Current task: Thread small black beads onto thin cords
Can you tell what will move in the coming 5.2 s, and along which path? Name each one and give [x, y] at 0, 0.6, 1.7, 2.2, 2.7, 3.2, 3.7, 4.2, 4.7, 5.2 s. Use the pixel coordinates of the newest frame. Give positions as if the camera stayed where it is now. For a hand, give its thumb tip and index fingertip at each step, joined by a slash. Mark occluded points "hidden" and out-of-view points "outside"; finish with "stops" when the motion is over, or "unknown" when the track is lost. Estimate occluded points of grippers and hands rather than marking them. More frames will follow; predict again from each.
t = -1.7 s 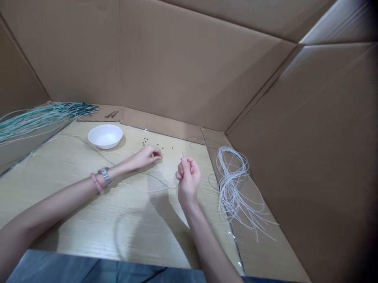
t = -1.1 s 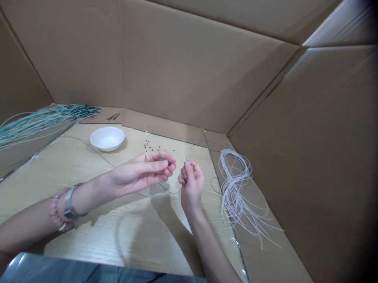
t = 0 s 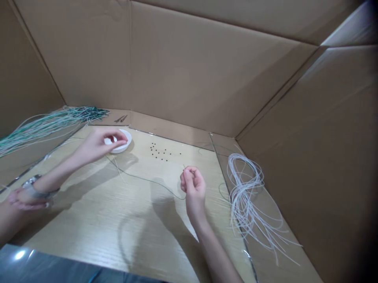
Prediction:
white bowl: [120, 141] [120, 141] [131, 154] [130, 155] [130, 154] [115, 138] [114, 139] [102, 135] stops
thin green and white cord pair: [154, 182] [145, 179] [82, 138] [87, 143] [86, 142] [87, 199] [81, 203] [85, 194] [112, 197] [132, 195]
small dark bead: hidden hidden hidden hidden hidden [142, 146] [143, 143] [141, 142] [155, 144] [163, 143]
left hand: [130, 143]/[129, 144] [145, 160]/[147, 160] [115, 164]/[115, 161] [115, 165]/[116, 164] [115, 166]/[115, 164] [111, 148]/[107, 146] [111, 149]/[107, 148] [118, 149]/[114, 127] [148, 144]/[154, 145] [169, 143]/[166, 143]
right hand: [186, 167]/[185, 174] [178, 167]/[179, 173] [140, 158]/[137, 160] [139, 165]/[141, 169] [141, 164]/[138, 166] [136, 140]/[137, 146] [135, 138]/[138, 145] [135, 137]/[137, 143] [156, 137]/[154, 145] [182, 139]/[178, 152]

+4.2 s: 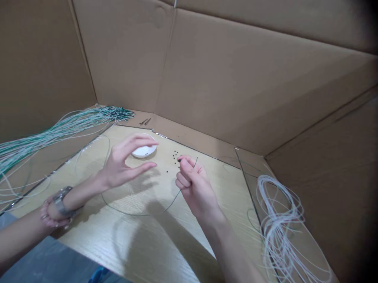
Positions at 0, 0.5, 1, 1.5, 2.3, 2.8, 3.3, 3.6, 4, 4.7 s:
thin green and white cord pair: [129, 214] [175, 238] [212, 252] [217, 234] [217, 233] [217, 235] [212, 231] [210, 231] [203, 230] [171, 232]
small dark bead: [180, 160] [190, 163] [197, 165] [198, 170] [200, 173] [201, 174] [202, 175] [202, 178] [203, 169] [222, 196]
left hand: [156, 163]/[157, 142] [209, 176]/[223, 183] [256, 191]/[255, 193] [265, 199]/[247, 195] [271, 202]/[258, 199] [255, 198]/[260, 199] [248, 199]/[258, 201] [242, 198]/[257, 204] [238, 184]/[243, 191] [220, 161]/[213, 163]
right hand: [181, 157]/[178, 162] [226, 173]/[213, 177] [274, 189]/[256, 200] [258, 201]/[278, 222] [253, 205]/[274, 222] [257, 207]/[275, 222] [258, 203]/[271, 219] [255, 205]/[266, 218] [238, 186]/[247, 185] [221, 158]/[211, 171]

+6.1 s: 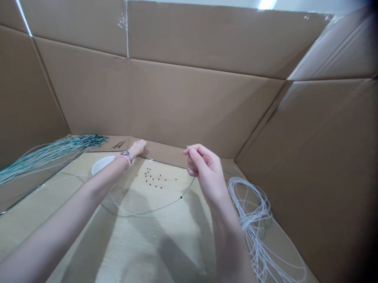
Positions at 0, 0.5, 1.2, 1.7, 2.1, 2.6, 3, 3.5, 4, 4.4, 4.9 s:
thin green and white cord pair: [133, 215] [134, 229] [140, 238] [128, 269] [121, 272] outside outside hidden outside outside outside
small dark bead: hidden hidden [172, 153] [180, 166] [174, 167] [173, 180] [170, 183] [170, 186] [171, 190] [172, 197] [176, 191]
left hand: [149, 150]/[148, 146] [146, 176]/[145, 173] [171, 154]/[171, 155] [184, 164]/[181, 160] [177, 167]/[175, 163] [178, 179]/[174, 172] [169, 181]/[169, 181] [167, 184]/[166, 187] [172, 192]/[169, 191] [177, 197]/[178, 195] [179, 185]/[177, 193]
right hand: [188, 149]/[185, 156] [190, 150]/[193, 158] [197, 153]/[197, 161] [198, 175]/[191, 183] [190, 180]/[185, 185] [188, 188]/[186, 196] [186, 194]/[181, 205] [183, 203]/[180, 214] [182, 199]/[177, 212] [183, 199]/[178, 208] [185, 206]/[179, 214]

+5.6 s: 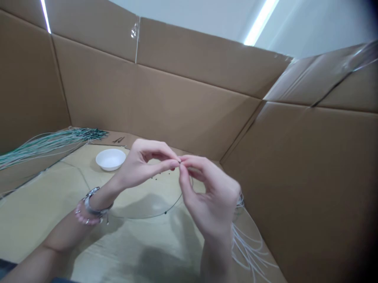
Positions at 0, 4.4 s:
thin green and white cord pair: [133, 218] [135, 208]
small dark bead: [180, 163] [139, 229]
left hand: [180, 161]/[183, 164] [142, 167]/[145, 166]
right hand: [183, 166]/[179, 167] [187, 200]/[184, 195]

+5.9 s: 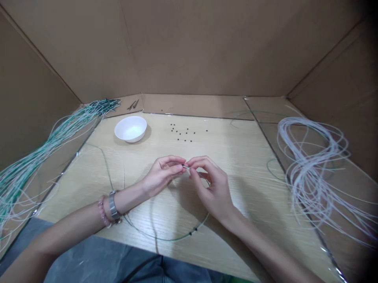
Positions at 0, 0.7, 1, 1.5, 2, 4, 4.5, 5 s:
thin green and white cord pair: [151, 237] [151, 240] [151, 240] [152, 240] [153, 241] [140, 230] [138, 230] [140, 242]
left hand: [185, 167]/[184, 161] [183, 167]/[180, 165] [182, 167]/[180, 166] [184, 170]/[181, 169] [185, 176]/[183, 172] [168, 263]/[169, 250] [175, 258]/[177, 249] unknown
right hand: [192, 168]/[190, 173] [190, 173]/[190, 176] [190, 173]/[190, 177] [191, 174]/[189, 179] [192, 176]/[188, 180] [194, 162]/[195, 165] [193, 163]/[195, 165] [194, 167]/[195, 170]

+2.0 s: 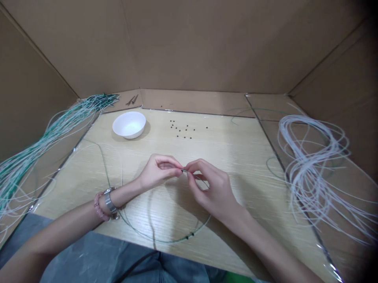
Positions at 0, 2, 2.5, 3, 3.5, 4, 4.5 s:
thin green and white cord pair: [151, 238] [138, 226] [136, 226] [138, 238] [149, 247] [159, 238] [159, 236]
small dark bead: [182, 171] hidden hidden hidden [195, 164] [189, 172] [188, 173]
left hand: [184, 173]/[182, 169] [165, 258]/[167, 245] [172, 253]/[175, 244] unknown
right hand: [191, 174]/[187, 177] [194, 160]/[194, 162] [193, 160]/[194, 162] [194, 164]/[195, 167] [201, 170]/[200, 175] [197, 176]/[200, 183] [195, 178]/[196, 185]

